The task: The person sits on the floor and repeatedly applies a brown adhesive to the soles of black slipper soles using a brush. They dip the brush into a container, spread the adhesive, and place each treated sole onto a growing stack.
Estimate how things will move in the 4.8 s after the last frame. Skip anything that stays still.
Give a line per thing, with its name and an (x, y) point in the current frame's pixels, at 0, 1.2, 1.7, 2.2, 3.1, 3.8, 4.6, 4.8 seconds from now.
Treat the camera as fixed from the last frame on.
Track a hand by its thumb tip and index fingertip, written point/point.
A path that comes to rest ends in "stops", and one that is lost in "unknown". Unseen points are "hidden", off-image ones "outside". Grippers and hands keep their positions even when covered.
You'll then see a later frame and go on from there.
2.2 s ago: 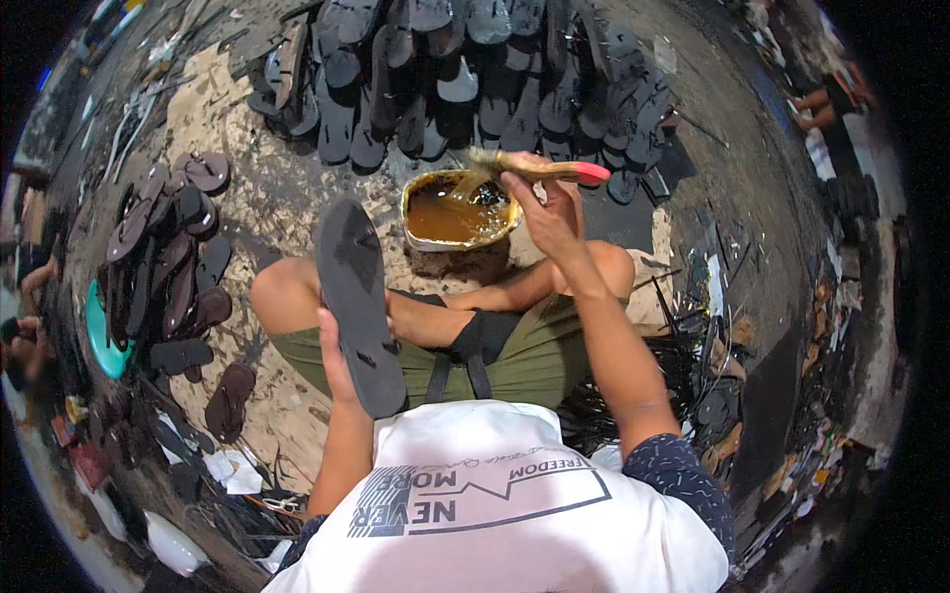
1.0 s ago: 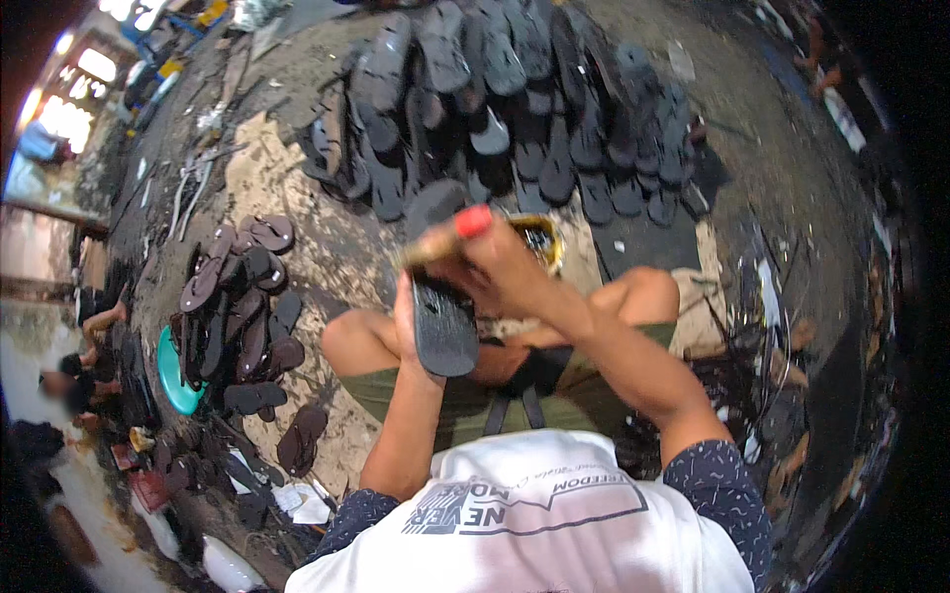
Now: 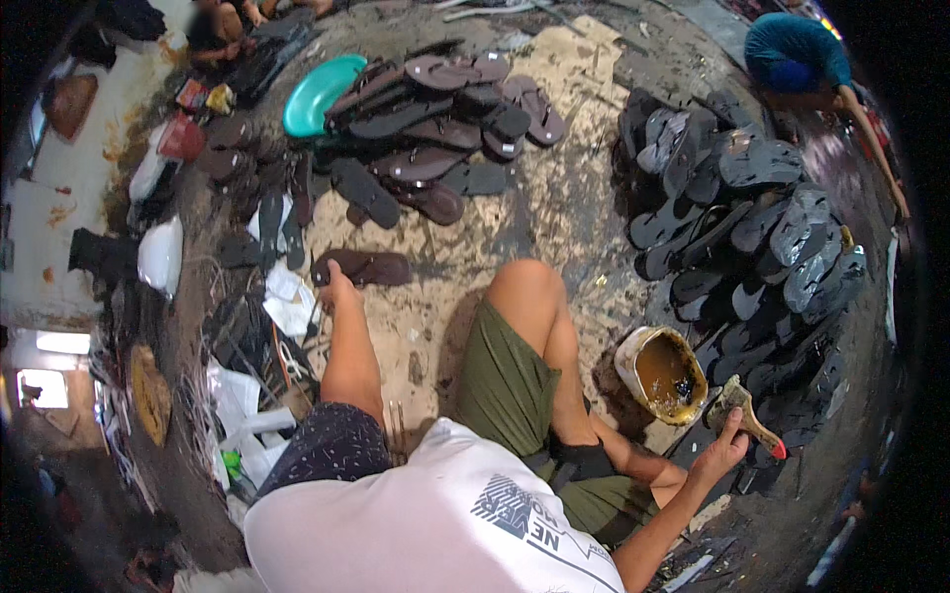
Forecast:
wooden brush with red tip: (747, 418) (714, 376) (686, 393) (742, 429) (676, 377) (734, 465) (744, 437) (738, 449)
brown flip-flop with black sole: (362, 268) (620, 430) (622, 410) (577, 388) (691, 372) (763, 219) hidden hidden
brown flip-flop with black sole: (364, 193) (364, 193) (364, 193) (364, 193) (364, 193) (364, 193) (368, 198) (348, 204)
left hand: (330, 260)/(325, 286) (603, 356)/(639, 363) (591, 324)/(640, 335) (552, 360)/(584, 374) (659, 316)/(688, 347) (739, 167)/(761, 209) (370, 170)/(331, 186) (337, 183)/(318, 189)
right hand: (737, 411)/(725, 420) (676, 378)/(684, 361) (654, 393)/(672, 378) (724, 405)/(736, 401) (651, 389)/(670, 380) (709, 448)/(725, 438) (733, 431)/(723, 437) (726, 438)/(716, 442)

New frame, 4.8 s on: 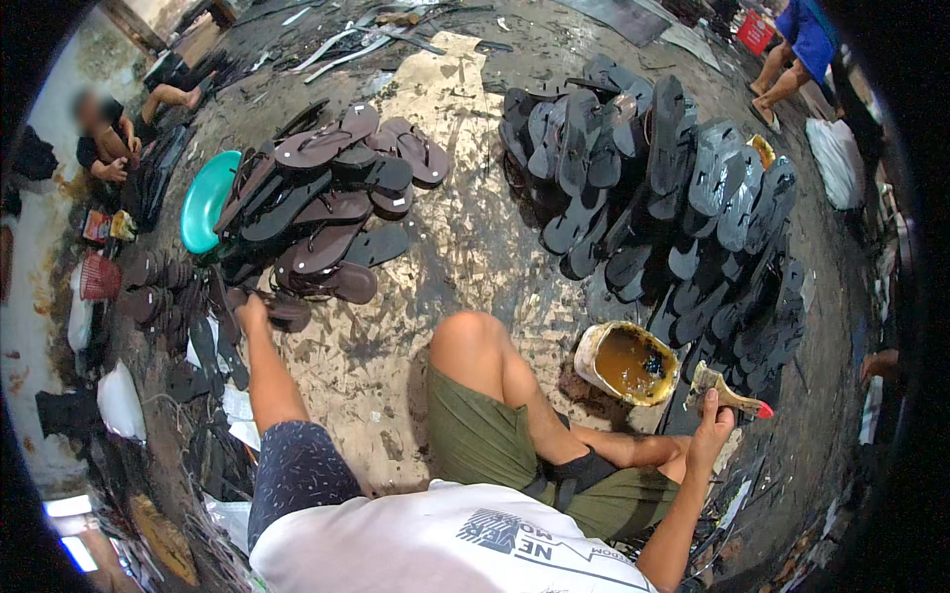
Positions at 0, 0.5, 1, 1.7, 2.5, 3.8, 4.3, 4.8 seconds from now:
wooden brush with red tip: (727, 396) (664, 359) (691, 399) (667, 353) (659, 411) (745, 446) (742, 407) (721, 387)
brown flip-flop with black sole: (270, 308) (468, 384) (586, 433) (596, 453) (644, 377) (770, 206) hidden hidden
brown flip-flop with black sole: hidden (359, 302) (359, 302) (359, 302) (359, 302) (359, 302) (326, 281) (301, 315)
left hand: (253, 293)/(238, 302) (457, 385)/(439, 327) (546, 366)/(580, 369) (552, 402)/(603, 391) (580, 322)/(625, 317) (700, 144)/(715, 168) (300, 252)/(316, 264) (290, 281)/(289, 291)
right hand: (711, 393)/(704, 399) (650, 363)/(655, 356) (661, 403)/(653, 383) (631, 377)/(635, 355) (643, 420)/(642, 394) (718, 444)/(729, 427) (734, 401)/(721, 407) (697, 382)/(691, 376)

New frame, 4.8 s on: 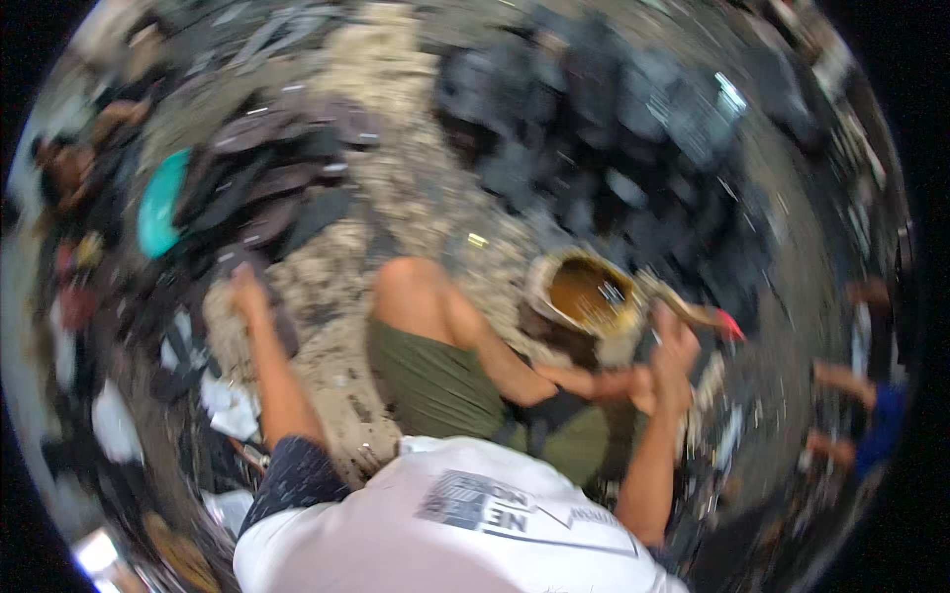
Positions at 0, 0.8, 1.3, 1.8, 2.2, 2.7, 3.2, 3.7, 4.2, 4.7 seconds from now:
wooden brush with red tip: (690, 308) (715, 311) (614, 300) (695, 310) (590, 339) (587, 296) (577, 396) (746, 412) (732, 339) (701, 329)
brown flip-flop with black sole: (260, 296) (491, 341) (583, 394) (540, 385) (573, 313) (605, 349) (623, 301) hidden hidden hidden
dark flip-flop with black sole: hidden hidden hidden hidden hidden hidden hidden hidden (273, 230) (285, 270)
left hand: (245, 265)/(246, 276) (434, 306)/(438, 283) (476, 314)/(537, 301) (468, 352)/(526, 346) (471, 258)/(536, 251) (517, 265)/(577, 278) (556, 231)/(591, 254) (680, 171)/(682, 184) (265, 220)/(238, 225) (300, 268)/(297, 252)
right hand: (662, 305)/(656, 301) (689, 304)/(676, 287) (570, 329)/(573, 307) (666, 305)/(652, 293) (541, 357)/(555, 326) (550, 341)/(562, 326) (555, 413)/(560, 392) (729, 403)/(732, 389) (721, 337)/(713, 338) (678, 323)/(674, 323)

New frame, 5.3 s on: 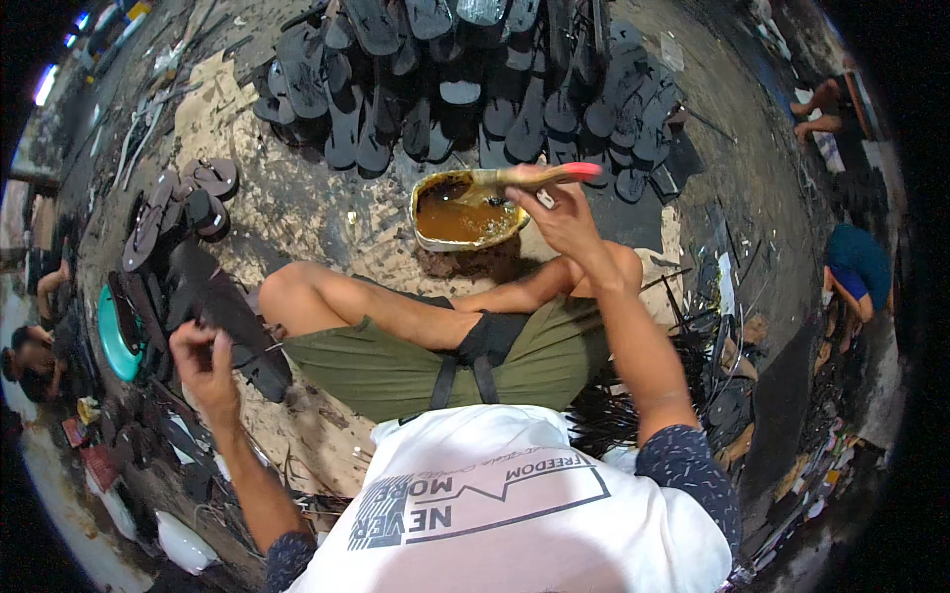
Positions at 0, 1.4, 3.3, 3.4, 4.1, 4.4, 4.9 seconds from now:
wooden brush with red tip: (527, 176) (477, 180) (663, 268) (690, 264) (620, 181) (568, 165) (513, 170)
dark flip-flop with black sole: (223, 308) (389, 337) (499, 205) (515, 186) (577, 20) stops
brown flip-flop with black sole: hidden (231, 314) (231, 314) (231, 314) (231, 314) (242, 302) (265, 337)
left hand: (220, 340)/(201, 327) (317, 323)/(390, 269) (483, 154)/(521, 165) (507, 132)/(546, 146) (189, 306)/(206, 311) (235, 265)/(207, 291) (247, 322)/(231, 305)
right hand: (518, 199)/(519, 185) (456, 206)/(460, 194) (583, 281)/(595, 257) (628, 269)/(644, 246) (596, 181)/(595, 209) (530, 173)/(526, 172) (488, 187)/(492, 172)

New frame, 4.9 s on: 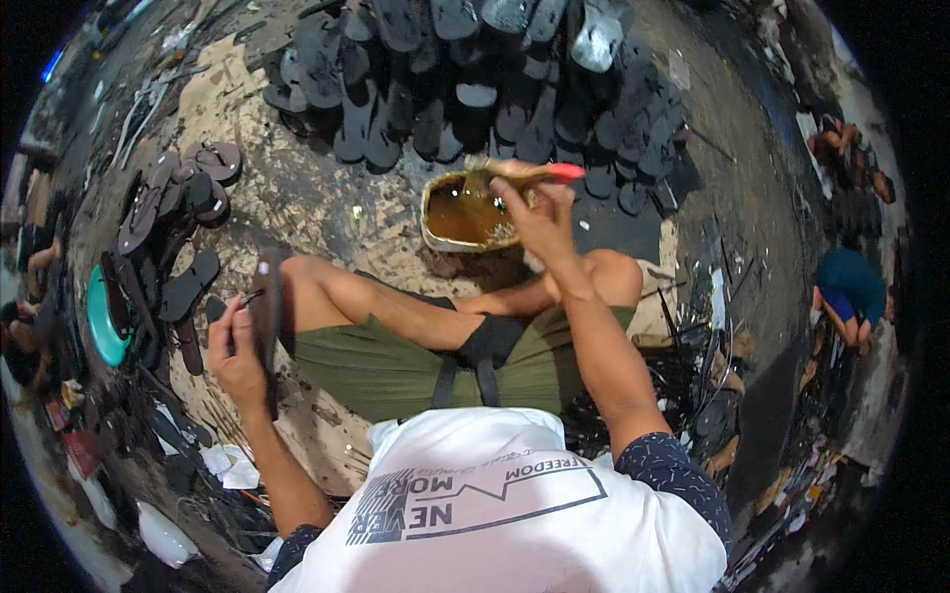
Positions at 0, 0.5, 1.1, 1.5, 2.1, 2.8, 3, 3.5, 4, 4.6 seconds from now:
wooden brush with red tip: (527, 175) (465, 206) (440, 238) (500, 180) (487, 192) (453, 171) (483, 267) (663, 220) (533, 176) (581, 197)
brown flip-flop with black sole: (267, 326) (373, 307) (400, 306) (401, 337) (399, 209) (406, 208) (414, 181) hidden hidden hidden
brown flip-flop with black sole: (239, 347) (239, 347) (239, 347) (239, 347) (239, 347) (239, 347) (239, 347) (239, 347) (213, 343) (276, 301)
left hand: (246, 311)/(231, 292) (298, 259)/(351, 226) (322, 263)/(393, 229) (353, 332)/(404, 299) (339, 201)/(401, 172) (340, 191)/(399, 168) (376, 150)/(415, 143) (259, 99)/(261, 94) (212, 328)/(201, 327) (300, 293)/(252, 254)
right hand: (501, 190)/(506, 175) (435, 232)/(434, 208) (423, 255)/(420, 227) (486, 198)/(494, 186) (440, 238)/(438, 211) (422, 230)/(420, 197) (461, 290)/(455, 263) (632, 218)/(626, 221) (510, 195)/(516, 193) (573, 202)/(584, 188)

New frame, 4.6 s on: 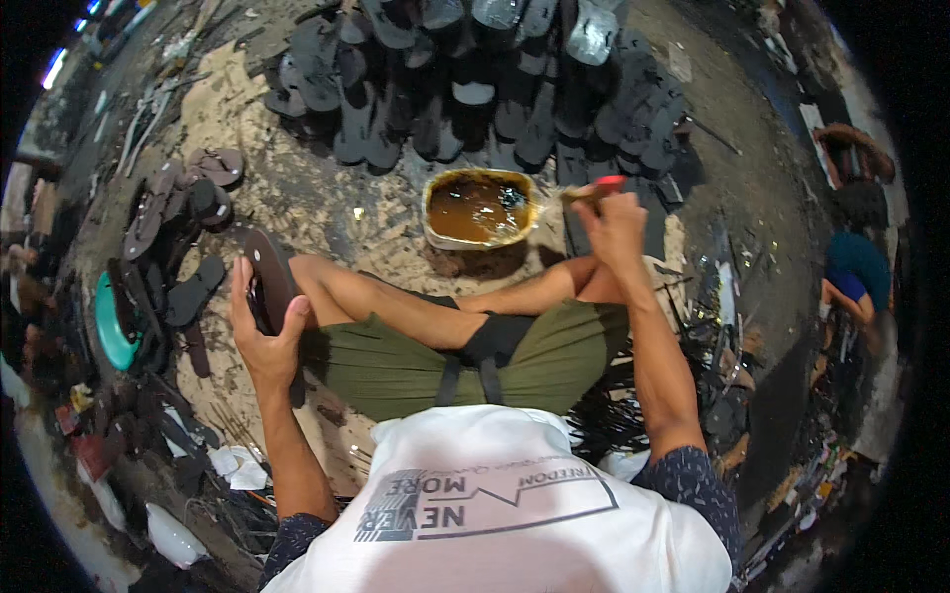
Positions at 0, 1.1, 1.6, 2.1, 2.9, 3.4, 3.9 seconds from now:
wooden brush with red tip: (582, 193) (532, 202) (439, 238) (425, 262) (633, 193) (607, 143) (567, 136)
brown flip-flop with black sole: (275, 304) (382, 291) (419, 242) (420, 217) hidden hidden hidden
brown strapped flip-flop: hidden hidden hidden hidden (148, 213) (148, 213) (193, 304)
left hand: (300, 295)/(252, 258) (312, 306)/(379, 264) (327, 217)/(395, 190) (334, 203)/(408, 190) (219, 192)/(241, 214) (172, 282)/(126, 285) (218, 328)/(194, 292)
right hand: (574, 198)/(584, 184) (467, 245)/(459, 225) (407, 278)/(414, 253) (418, 285)/(428, 268) (613, 194)/(609, 209) (587, 149)/(597, 173) (548, 140)/(555, 157)

